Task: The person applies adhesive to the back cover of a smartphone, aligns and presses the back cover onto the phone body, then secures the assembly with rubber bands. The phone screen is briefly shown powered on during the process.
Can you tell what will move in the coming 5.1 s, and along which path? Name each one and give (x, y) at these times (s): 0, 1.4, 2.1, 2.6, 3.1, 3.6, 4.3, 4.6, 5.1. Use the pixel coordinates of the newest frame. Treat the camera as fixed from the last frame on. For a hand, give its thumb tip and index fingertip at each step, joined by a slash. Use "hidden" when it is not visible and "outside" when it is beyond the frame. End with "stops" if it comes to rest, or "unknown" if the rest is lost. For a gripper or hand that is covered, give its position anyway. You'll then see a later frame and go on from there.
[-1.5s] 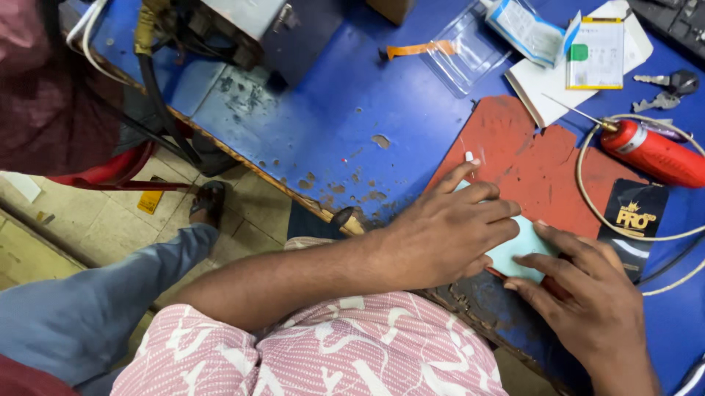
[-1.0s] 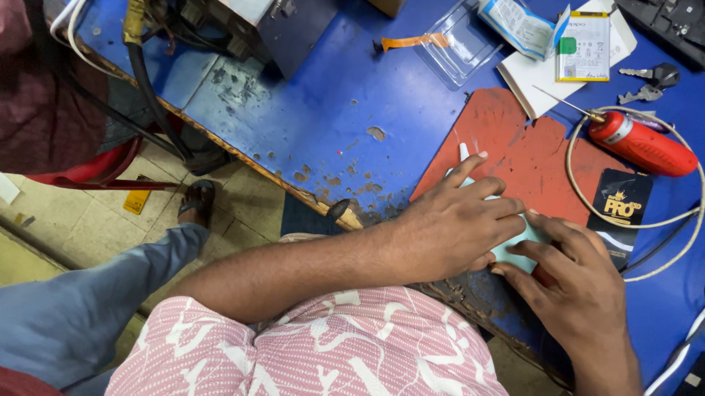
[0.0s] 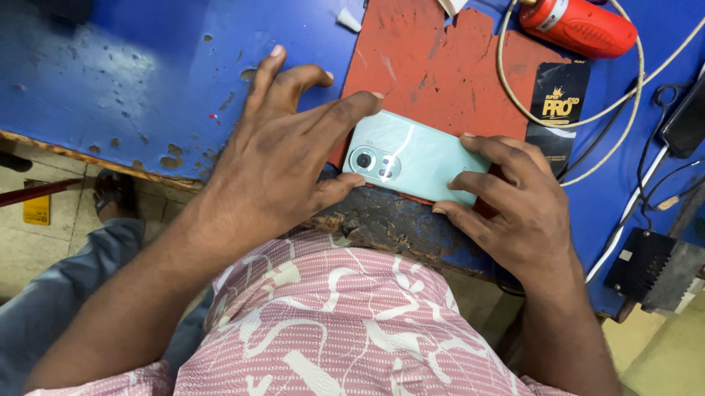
mint green smartphone: (416, 160) (416, 149) (442, 140) (464, 103) (440, 100) (439, 107) (452, 111) (455, 108) (450, 123)
left hand: (362, 185)/(374, 95) (343, 179)/(344, 160) (401, 140)/(411, 114) (458, 123)/(472, 49) (439, 96)/(442, 44) (439, 100)/(444, 48) (466, 97)/(483, 43) (467, 98)/(485, 28) (470, 101)/(514, 7)
right hand: (437, 210)/(457, 180) (440, 202)/(449, 170) (459, 177)/(474, 138) (476, 164)/(487, 147) (463, 169)/(507, 89) (461, 172)/(512, 95) (465, 178)/(531, 102) (470, 175)/(534, 104) (469, 167)/(520, 103)

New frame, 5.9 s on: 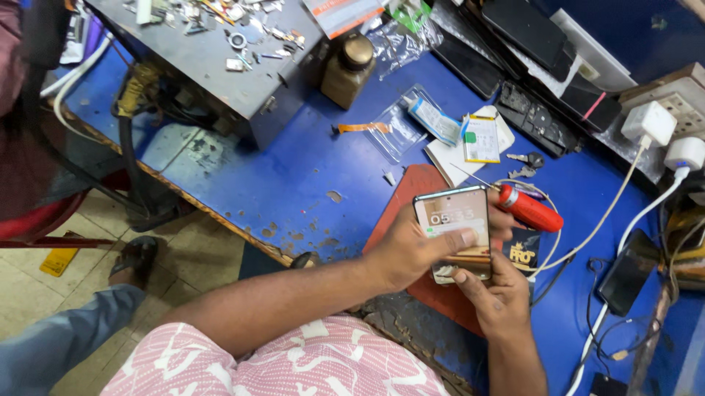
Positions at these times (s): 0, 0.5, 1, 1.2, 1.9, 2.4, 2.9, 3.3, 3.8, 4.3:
mint green smartphone: (455, 233) (451, 237) (454, 231) (459, 226) (451, 223) (471, 238) (469, 242) (471, 237) (463, 235) (463, 235)
small white glue cap: (389, 177) (389, 177) (389, 177) (389, 177) (389, 177) (389, 177) (389, 177) (390, 170) (391, 161) (449, 192)
blue and white glue tube: (435, 121) (435, 121) (435, 121) (435, 121) (435, 121) (435, 121) (435, 121) (435, 121) (443, 119) (481, 218)
left hand: (472, 234)/(494, 201) (473, 231)/(490, 200) (464, 231)/(478, 202) (453, 231)/(461, 199) (429, 229)/(434, 194) (408, 225)/(416, 187) (403, 185)/(415, 177) (396, 185)/(411, 176) (391, 161)/(390, 155) (442, 194)/(434, 194)
right hand: (458, 273)/(460, 252) (464, 272)/(463, 247) (461, 286)/(455, 285) (456, 289)/(450, 288) (437, 263)/(433, 248) (463, 274)/(464, 262) (483, 250)/(481, 234) (470, 256)/(482, 226) (429, 132)/(441, 104) (442, 229)/(467, 197)

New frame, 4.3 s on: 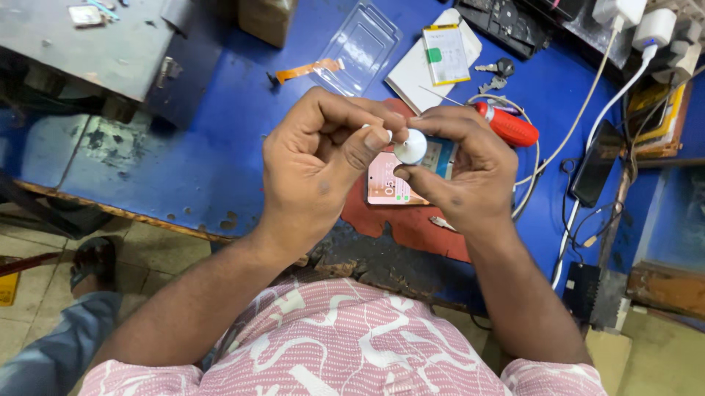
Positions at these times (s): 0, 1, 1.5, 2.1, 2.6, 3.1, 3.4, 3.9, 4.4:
mint green smartphone: (402, 184) (402, 184) (402, 184) (402, 184) (402, 184) (421, 180) (430, 188) (453, 194) (474, 194)
small white glue cap: (380, 133) (380, 144) (382, 151) (352, 83) (309, 69) stops
blue and white glue tube: (432, 153) (424, 165) (427, 168) (399, 83) (345, 43) stops
left hand: (376, 137)/(368, 137) (380, 148)/(373, 142) (386, 152)/(378, 142) (317, 120)/(314, 97) (297, 132)/(310, 123) (392, 183)/(394, 125) (390, 203)/(396, 184) (384, 208)/(407, 189) (414, 204)/(424, 188)
right hand: (394, 171)/(415, 128) (391, 185)/(406, 141) (398, 177)/(413, 141) (387, 88)/(382, 60) (418, 153)/(419, 133) (433, 198)/(437, 166) (435, 207)/(439, 191) (440, 210)/(445, 201) (463, 207)/(472, 185)

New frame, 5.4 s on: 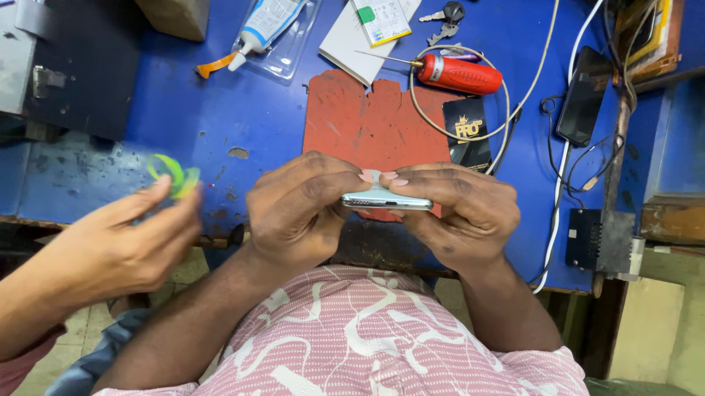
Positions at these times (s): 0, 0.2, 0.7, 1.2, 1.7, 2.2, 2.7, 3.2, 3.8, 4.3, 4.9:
mint green smartphone: (383, 194) (384, 210) (25, 278) (83, 260) (236, 208) (258, 200) (182, 165) (271, 177) (225, 141) (227, 144) (187, 130)
yellow-green rubber band: hidden (177, 172) (177, 172) (178, 169) (300, 183) (298, 204) (232, 134) (212, 126) (173, 130) (170, 105) (135, 105)
left hand: (357, 189)/(365, 179) (379, 233)/(380, 182) (106, 246)/(102, 201) (145, 237)/(139, 194) (279, 210)/(285, 174) (301, 207)/(275, 179) (209, 146)/(174, 57) (278, 154)/(274, 63) (245, 117)/(197, 56) (256, 156)/(253, 84) (245, 123)/(222, 75)
right hand: (400, 203)/(402, 183) (404, 210)/(401, 190) (229, 169)/(217, 151) (203, 158)/(205, 147) (365, 166)/(361, 182) (310, 232)/(317, 151) (284, 238)/(280, 218) (336, 203)/(353, 170) (295, 241)/(294, 215) (324, 192)/(345, 164) (306, 252)/(295, 231)

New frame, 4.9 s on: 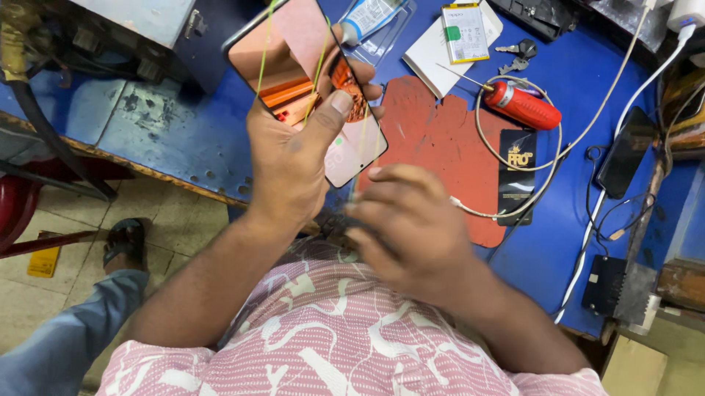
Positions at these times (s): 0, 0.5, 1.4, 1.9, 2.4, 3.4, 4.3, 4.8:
mint green smartphone: (306, 90) (266, 92) (269, 170) (276, 163) (339, 192) (361, 161) (366, 165) (330, 148)
yellow-green rubber band: (268, 55) (221, 60) (260, 134) (263, 131) (332, 159) hidden hidden hidden
yellow-green rubber band: hidden hidden hidden hidden (391, 153) (432, 165) (407, 163) (370, 155)
left hand: (348, 98)/(336, 49) (287, 87)/(267, 33) (286, 168)/(302, 142) (287, 153)/(307, 132) (351, 189)/(371, 157) (377, 163)/(400, 99) (381, 144)/(395, 116) (328, 99)/(356, 61)
right hand: (359, 235)/(360, 211) (341, 220)/(331, 184) (330, 174)/(331, 165) (335, 165)/(347, 148) (402, 155)/(417, 139) (387, 217)/(441, 139) (404, 191)/(397, 164) (398, 171)/(412, 127)

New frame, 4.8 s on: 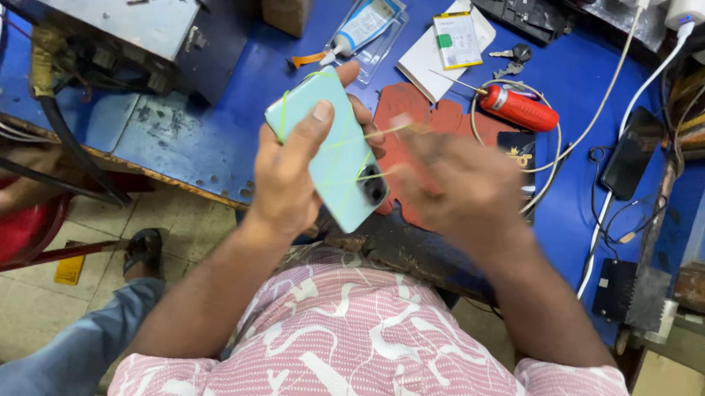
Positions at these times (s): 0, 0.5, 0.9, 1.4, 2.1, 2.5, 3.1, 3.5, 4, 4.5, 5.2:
mint green smartphone: (328, 150) (351, 117) (328, 142) (321, 148) (347, 137) (424, 173) (409, 162) (404, 174) (407, 182) (404, 183) (406, 169)
yellow-green rubber band: hidden (342, 108) (311, 99) (313, 113) (329, 108) (401, 201) (408, 147) (406, 150) (410, 154) (407, 155) (405, 149)
yellow-green rubber band: (363, 154) (374, 136) (354, 165) (378, 174) (385, 180) (461, 142) (430, 122) (426, 125) (430, 128) stops
left hand: (323, 103)/(351, 67) (356, 95)/(317, 41) (332, 105)/(343, 99) (302, 103)/(343, 63) (338, 111)/(354, 69) (374, 174)/(371, 103) (413, 211)/(387, 103) (417, 223)/(398, 114) (410, 201)/(402, 125) (404, 216)/(402, 125) (414, 224)/(388, 112)
right hand: (396, 171)/(407, 128) (380, 174)/(387, 128) (372, 198)/(384, 163) (384, 234)/(399, 225) (436, 191)/(424, 147) (475, 152)/(469, 109) (431, 169)/(479, 116) (444, 167)/(461, 126) (442, 168)/(456, 122) (446, 168)/(454, 127) (439, 184)/(459, 140)

